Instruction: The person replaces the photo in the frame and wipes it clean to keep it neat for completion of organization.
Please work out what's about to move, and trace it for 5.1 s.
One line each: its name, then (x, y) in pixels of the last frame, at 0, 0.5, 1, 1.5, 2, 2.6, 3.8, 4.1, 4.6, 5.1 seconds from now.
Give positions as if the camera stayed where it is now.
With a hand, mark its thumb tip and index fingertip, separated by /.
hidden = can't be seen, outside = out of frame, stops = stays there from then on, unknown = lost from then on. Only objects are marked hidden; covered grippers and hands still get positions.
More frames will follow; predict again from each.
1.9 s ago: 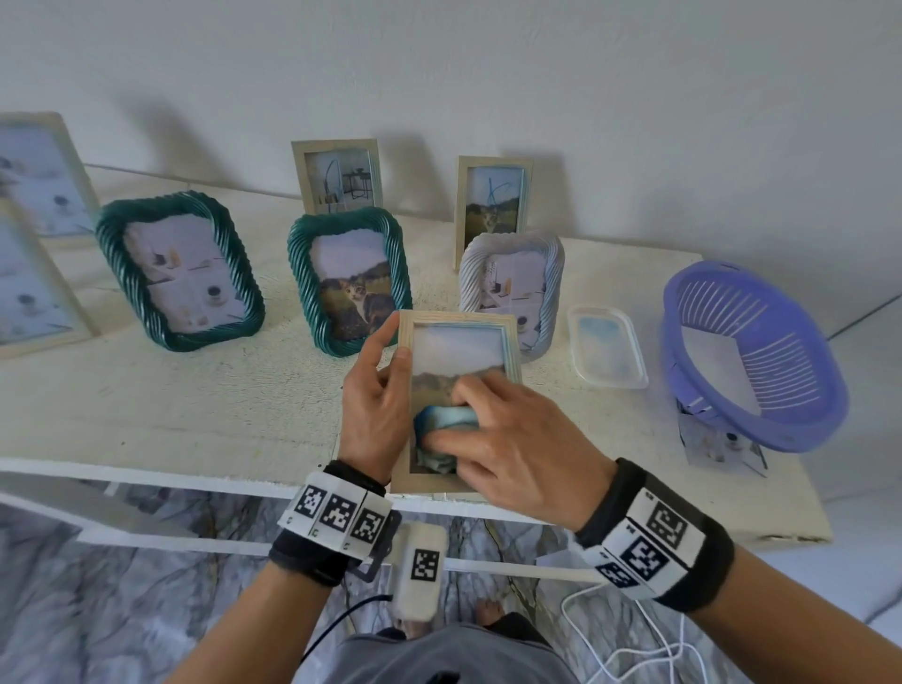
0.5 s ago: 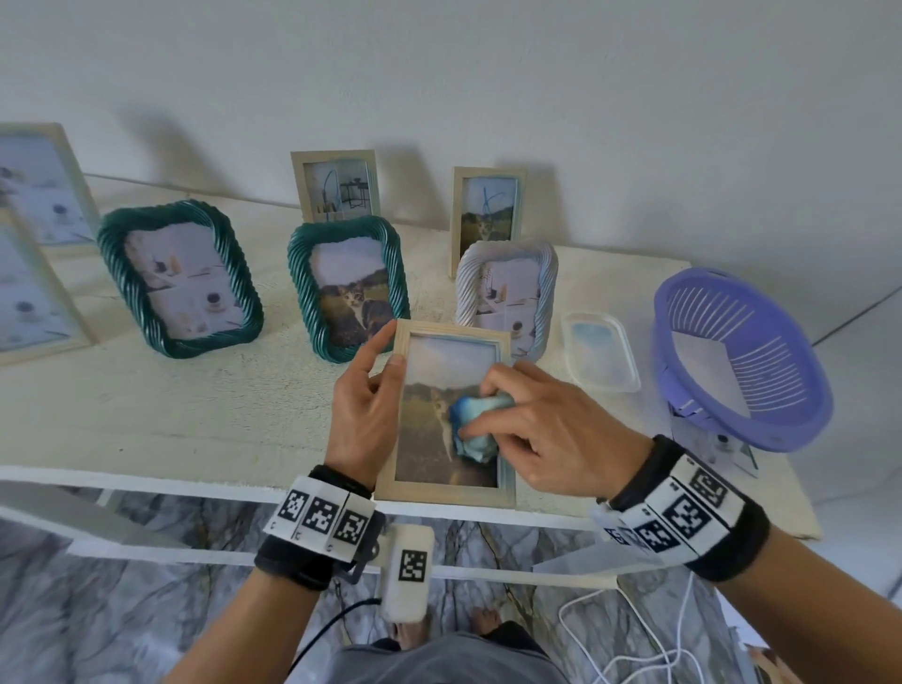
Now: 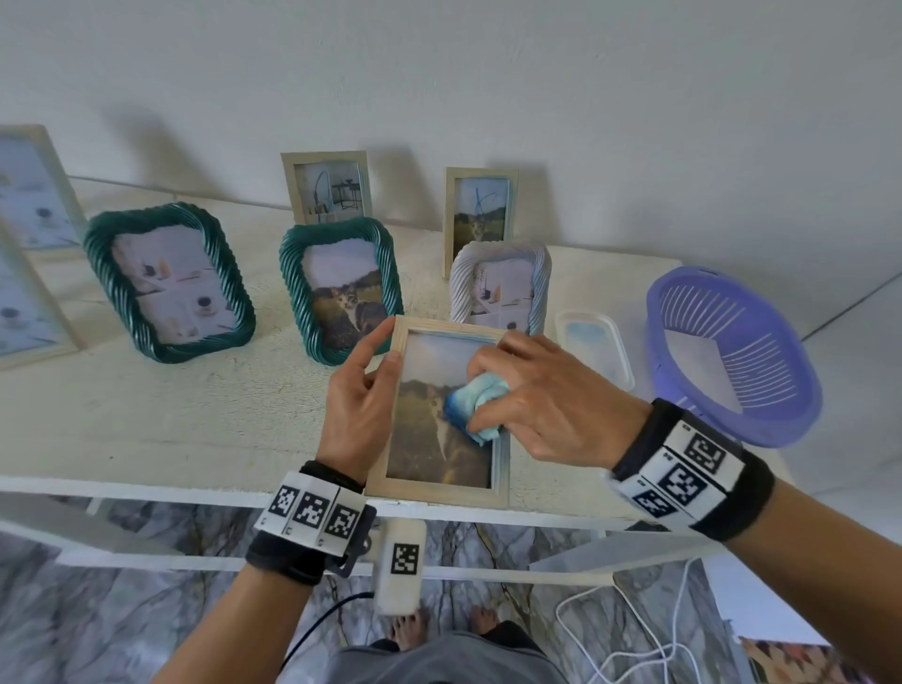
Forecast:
wooden frame with cat photo: (440, 412) (445, 415) (457, 418) (454, 403) (461, 389) (460, 393) (466, 387) (497, 373) (536, 374) (531, 371)
blue-green cloth: (475, 406) (476, 365) (478, 361) (489, 411) (585, 361) (576, 355) (578, 337) (597, 339) stops
left hand: (400, 347)/(400, 312) (400, 352)/(400, 317) (412, 350)/(408, 319) (407, 346)/(405, 316) (410, 343)/(408, 310) (411, 347)/(406, 314) (416, 342)/(411, 306) (440, 321)/(439, 297) (570, 339)/(533, 316) (556, 335)/(541, 331)
right hand: (499, 419)/(476, 434) (492, 378)/(462, 372) (490, 389)/(469, 366) (516, 424)/(485, 409) (603, 338)/(589, 316) (602, 342)/(589, 334) (579, 358)/(581, 321) (574, 342)/(553, 340) (558, 368)/(537, 343) (566, 379)/(567, 364)

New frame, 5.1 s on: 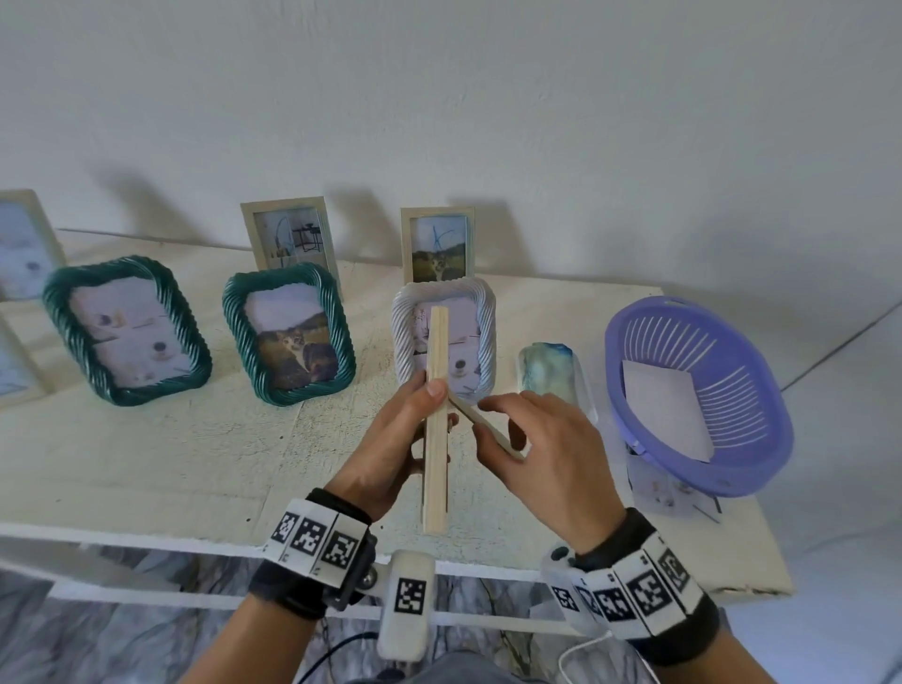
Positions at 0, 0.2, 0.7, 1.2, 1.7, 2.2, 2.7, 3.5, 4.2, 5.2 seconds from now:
wooden frame with cat photo: (437, 420) (463, 419) (452, 433) (235, 321) (92, 143) (148, 219) (167, 247) (160, 239) stops
wooden frame with scribbled glass: (290, 240) (290, 240) (290, 240) (290, 240) (290, 240) (290, 240) (290, 240) (290, 240) (282, 249) (345, 321)
furniture photo print: (292, 240) (292, 240) (292, 240) (292, 240) (292, 240) (292, 240) (292, 240) (292, 240) (279, 247) (341, 318)
left hand: (446, 386)/(463, 375) (476, 393)/(439, 352) (363, 342)/(432, 391) (112, 222)/(191, 302) outside/(62, 110) (88, 157)/(112, 186) (117, 194)/(130, 216) (76, 134)/(94, 171) (241, 218)/(237, 216) (277, 224)/(291, 236)
right hand: (476, 428)/(482, 410) (490, 416)/(478, 418) (499, 420)/(475, 429) (283, 267)/(247, 285) (118, 87)/(133, 108) (160, 162)/(172, 167) (178, 197)/(197, 201) (179, 157)/(200, 150) (304, 199)/(303, 202) (389, 278)/(384, 274)

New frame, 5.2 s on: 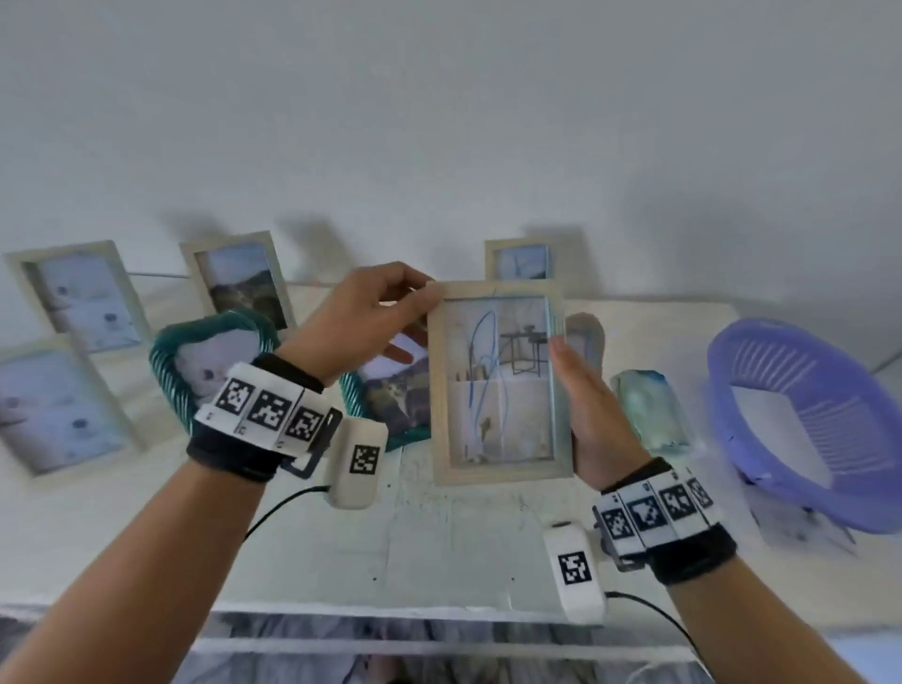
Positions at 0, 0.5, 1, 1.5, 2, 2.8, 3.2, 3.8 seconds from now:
wooden frame with scribbled glass: (499, 382) (565, 517) (552, 519) (544, 553) stops
brown backing board with stand: hidden hidden (563, 522) (544, 548) stops
furniture photo print: (499, 381) (563, 518) hidden hidden hidden hidden hidden hidden
left hand: (436, 288)/(438, 297) (590, 515)/(501, 431) (531, 498)/(506, 462) (494, 521)/(485, 516) (508, 532)/(487, 497) (512, 529)/(491, 507) (509, 527)/(490, 506) (503, 544)/(494, 505)
right hand: (551, 338)/(523, 328) (596, 466)/(549, 459) (621, 465)/(582, 482) (578, 547)/(570, 536) (574, 549)/(580, 546) (586, 545)/(583, 504) (580, 523)/(579, 495) (534, 479)/(555, 475)

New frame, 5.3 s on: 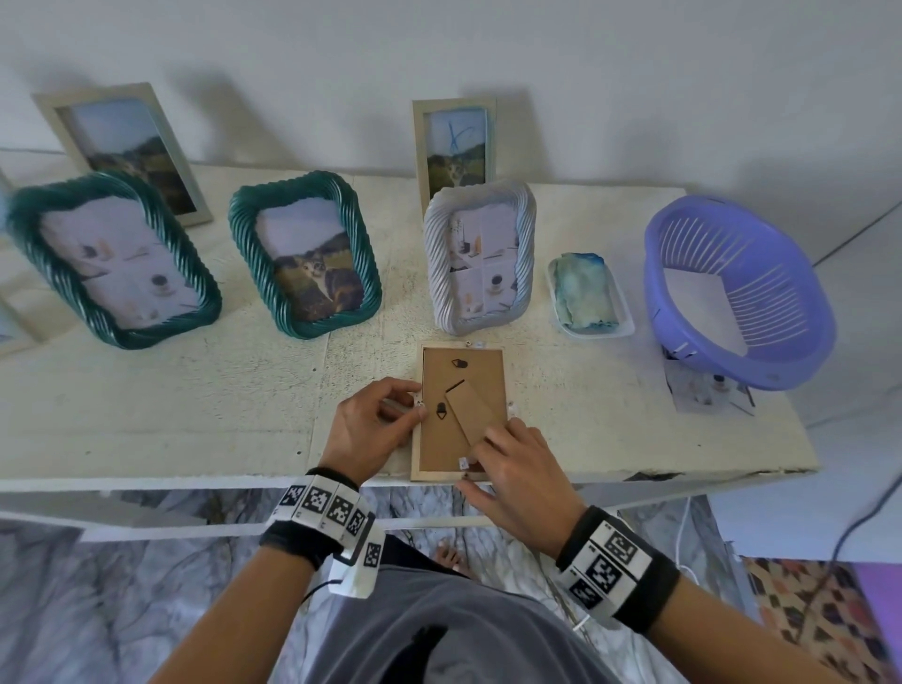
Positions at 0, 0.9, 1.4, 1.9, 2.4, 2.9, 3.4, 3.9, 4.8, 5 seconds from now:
brown backing board with stand: (462, 409) (460, 409) (503, 398) (567, 409) (576, 401) stops
right hand: (459, 478)/(476, 470) (453, 433)/(492, 428) (497, 406)/(534, 403) (564, 427)/(592, 411) (442, 458)/(459, 368) (430, 462)/(461, 357) (431, 460)/(472, 357) (429, 461)/(468, 356) (442, 452)/(460, 388) (449, 445)/(462, 383)

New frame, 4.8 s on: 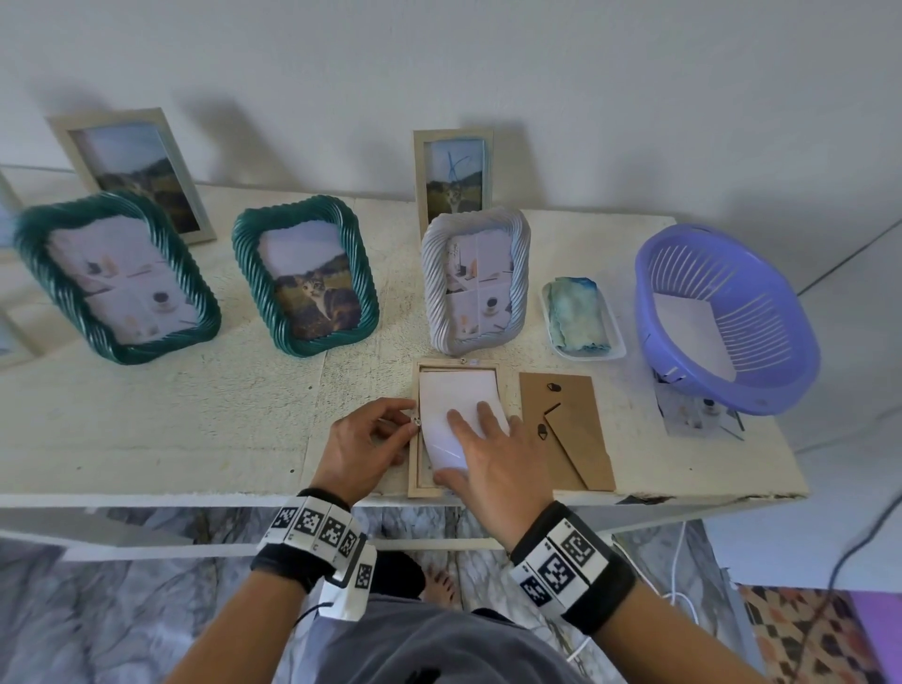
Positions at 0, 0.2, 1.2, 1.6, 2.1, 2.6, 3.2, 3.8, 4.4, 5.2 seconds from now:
furniture photo print: (461, 419) (459, 419) (426, 402) (524, 414) (717, 473) (751, 427) (703, 406) (701, 420) stops
white-backed photo sheet: (692, 336) (692, 336) (692, 336) (692, 336) (692, 336) (692, 336) (692, 336) (692, 336) (708, 348) (849, 245)
purple plastic basket: (726, 320) (726, 320) (726, 320) (726, 320) (726, 320) (751, 299) (745, 305) (739, 322) stops
left hand: (412, 429)/(415, 407) (414, 427)/(415, 406) (442, 401)/(422, 379) (481, 394)/(487, 382) (674, 395)/(681, 354) (735, 339)/(711, 314) (719, 366)/(706, 332) (729, 401)/(693, 365) (727, 398)/(694, 362) (683, 270)/(675, 256)
right hand: (435, 470)/(454, 407) (442, 463)/(456, 402) (474, 405)/(445, 401) (562, 434)/(552, 427) (745, 494)/(731, 487) (781, 433)/(771, 429) (729, 398)/(744, 401) (826, 268)/(826, 266) (678, 332)/(667, 304) (778, 190)/(761, 175)

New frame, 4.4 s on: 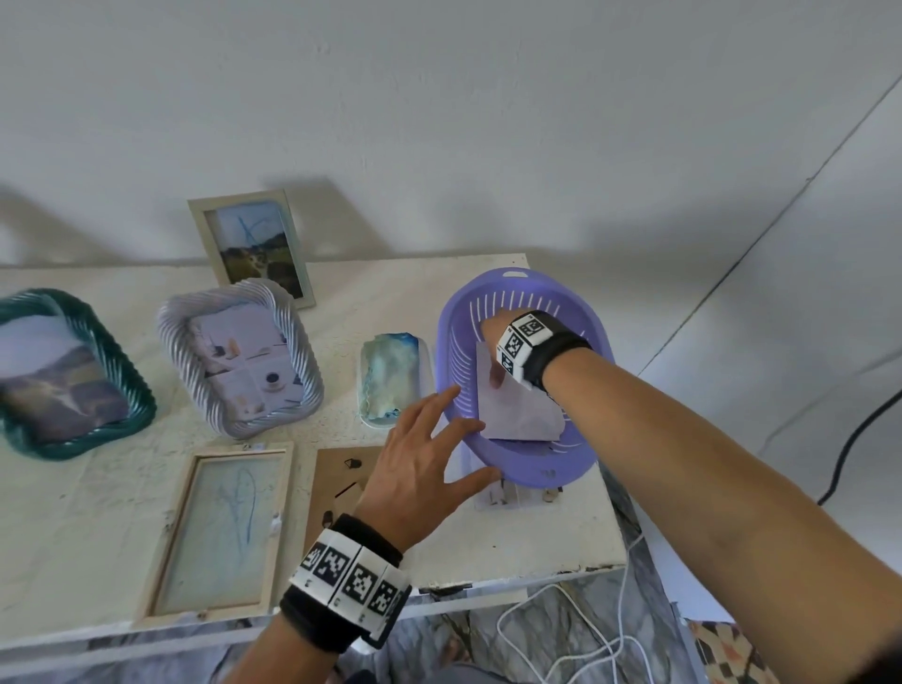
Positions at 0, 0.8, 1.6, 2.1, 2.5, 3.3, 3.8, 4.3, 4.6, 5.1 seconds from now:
brown backing board with stand: (340, 489) (340, 489) (340, 489) (340, 489) (340, 489) (308, 534) (178, 545) (201, 532) (220, 530) (220, 530)
white-backed photo sheet: (519, 402) (418, 340) (88, 563) (43, 591) (16, 597) outside outside hidden hidden hidden
left hand: (496, 472)/(478, 428) (383, 348)/(386, 329) (151, 502)/(153, 497) (154, 545)/(172, 507) stops
right hand: (505, 382)/(498, 351) (457, 255)/(434, 242) (273, 498)/(278, 458) (256, 512)/(262, 502) (245, 518)/(270, 487) (342, 530)/(376, 510) (202, 529)/(253, 505) (193, 538)/(243, 515) (277, 522)/(264, 508) (257, 534)/(269, 524)

